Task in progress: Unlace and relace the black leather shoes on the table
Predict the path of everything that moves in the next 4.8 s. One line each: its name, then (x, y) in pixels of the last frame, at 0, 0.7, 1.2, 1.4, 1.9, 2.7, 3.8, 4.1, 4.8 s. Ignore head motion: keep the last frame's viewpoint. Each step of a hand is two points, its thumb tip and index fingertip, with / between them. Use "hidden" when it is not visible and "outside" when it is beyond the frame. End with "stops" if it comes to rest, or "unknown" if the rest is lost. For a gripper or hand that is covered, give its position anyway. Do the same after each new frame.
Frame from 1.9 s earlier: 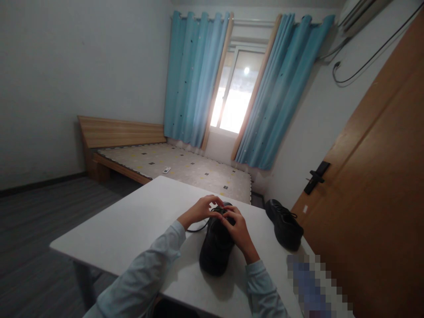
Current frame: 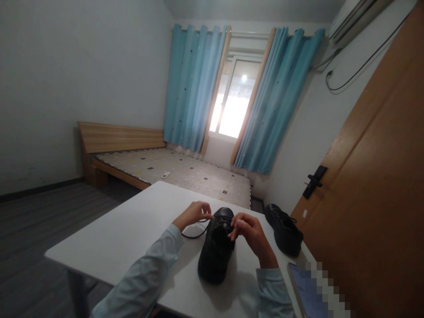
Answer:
black shoelace: (220, 226) (211, 220) (210, 220) (209, 221) (208, 220) (233, 212) (239, 210) (238, 216) (237, 217)
left hand: (214, 218)/(211, 216) (205, 232)/(205, 228) (205, 233)/(204, 229) (204, 234)/(206, 231) (198, 232)/(200, 230) (232, 205)/(236, 206) (231, 221)/(232, 220) stops
right hand: (237, 221)/(235, 227) (245, 211)/(245, 213) (241, 213)/(242, 214) (240, 214)/(241, 214) (239, 215)/(239, 215) (238, 213)/(236, 210) (251, 214)/(255, 215) (242, 220)/(246, 220) (240, 221)/(244, 221)

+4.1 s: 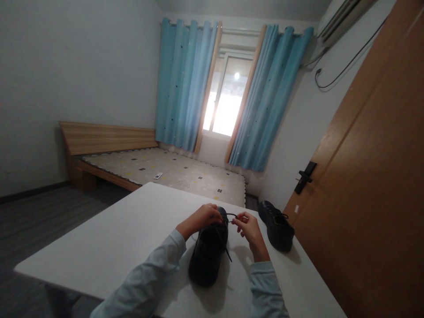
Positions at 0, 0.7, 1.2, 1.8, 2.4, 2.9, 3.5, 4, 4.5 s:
black shoelace: (229, 216) (228, 217) (226, 222) (227, 222) (225, 216) (219, 215) (211, 213) (199, 208) (199, 209)
left hand: (221, 222)/(223, 222) (222, 222)/(223, 222) (221, 223)/(223, 222) (222, 221)/(222, 221) (219, 207)/(218, 210) (207, 188)/(206, 195) (202, 186)/(200, 192) (168, 175)/(170, 180) (173, 177)/(174, 180)
right hand: (233, 219)/(237, 219) (231, 220)/(235, 221) (227, 222)/(230, 226) (227, 221)/(230, 226) (234, 215)/(236, 217) (231, 218)/(232, 215) (232, 219)/(233, 222) (230, 220)/(232, 223) (224, 217)/(226, 219)

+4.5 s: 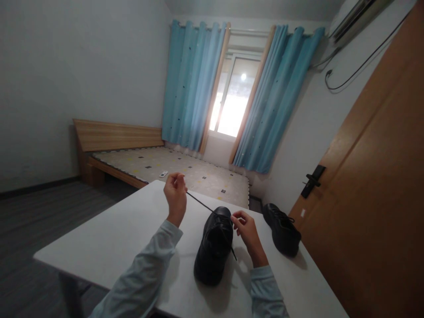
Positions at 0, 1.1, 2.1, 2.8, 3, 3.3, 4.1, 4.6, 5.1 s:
black shoelace: (207, 208) (212, 216) (217, 218) (216, 221) (216, 222) (218, 220) (239, 215) (241, 220) (233, 221)
left hand: (182, 174)/(183, 177) (215, 200)/(219, 201) (212, 218)/(215, 219) (213, 222)/(213, 221) (214, 222)/(214, 221) (220, 215)/(219, 212) (217, 239)/(227, 215) stops
right hand: (231, 216)/(232, 219) (228, 215)/(223, 221) (224, 219)/(219, 220) (222, 223)/(217, 222) (221, 224)/(217, 224) (223, 221)/(221, 222) (266, 208)/(266, 212) (275, 210)/(276, 214) (238, 217)/(240, 217)

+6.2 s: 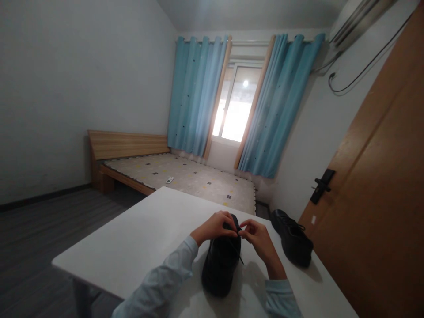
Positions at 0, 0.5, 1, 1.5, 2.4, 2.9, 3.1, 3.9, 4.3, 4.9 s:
black shoelace: (238, 231) (237, 231) (233, 226) (228, 222) (230, 233) (229, 230) stops
left hand: (238, 237)/(237, 233) (238, 229)/(236, 229) (231, 208)/(229, 212) (227, 203)/(226, 207) (231, 216)/(231, 226) (228, 222)/(223, 224) (230, 223)/(224, 224) (224, 218)/(222, 221) (223, 219)/(220, 223) (227, 221)/(225, 220)
right hand: (238, 231)/(240, 229) (234, 234)/(235, 230) (234, 237)/(234, 229) (234, 237)/(233, 228) (237, 233)/(236, 227) (238, 225)/(237, 227) (237, 223)/(237, 228) (238, 222)/(241, 229) (240, 227)/(242, 226) (241, 229)/(237, 229)

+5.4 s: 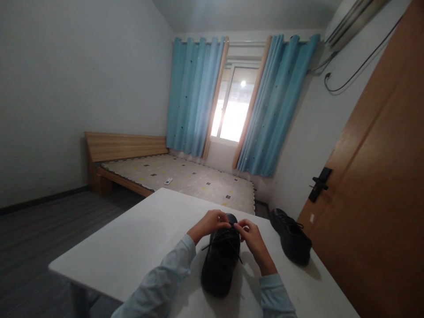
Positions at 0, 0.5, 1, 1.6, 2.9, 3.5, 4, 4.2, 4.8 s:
left hand: (231, 227)/(228, 226) (228, 221)/(227, 224) (226, 221)/(224, 223) (220, 221)/(221, 224) (219, 231)/(214, 231) (227, 219)/(225, 219) (232, 234)/(228, 230) (232, 234)/(228, 232) (230, 225)/(225, 228)
right hand: (234, 224)/(236, 229) (237, 221)/(239, 228) (240, 223)/(241, 222) (243, 228)/(242, 227) (246, 241)/(245, 239) (244, 224)/(242, 224) (232, 228)/(235, 232) (231, 227)/(235, 233) (236, 224)/(238, 232)

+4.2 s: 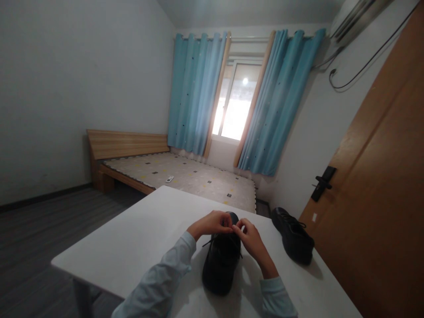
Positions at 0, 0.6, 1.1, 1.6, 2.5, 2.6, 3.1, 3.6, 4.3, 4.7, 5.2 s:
left hand: (234, 232)/(230, 230) (232, 223)/(227, 225) (221, 224)/(228, 226) (232, 228)/(228, 226) (235, 218)/(227, 219) (234, 218)/(227, 220) (231, 218)/(223, 220) (227, 224)/(219, 224) (223, 228)/(216, 227) (228, 228)/(224, 226) (226, 229)/(224, 228)
right hand: (233, 225)/(237, 231) (238, 222)/(241, 230) (243, 229)/(242, 228) (237, 223)/(240, 230) (239, 221)/(242, 229) (238, 220)/(242, 229) (240, 221)/(245, 230) (240, 226)/(246, 233) (240, 230)/(246, 236) (239, 223)/(245, 226) (225, 243)/(224, 232)

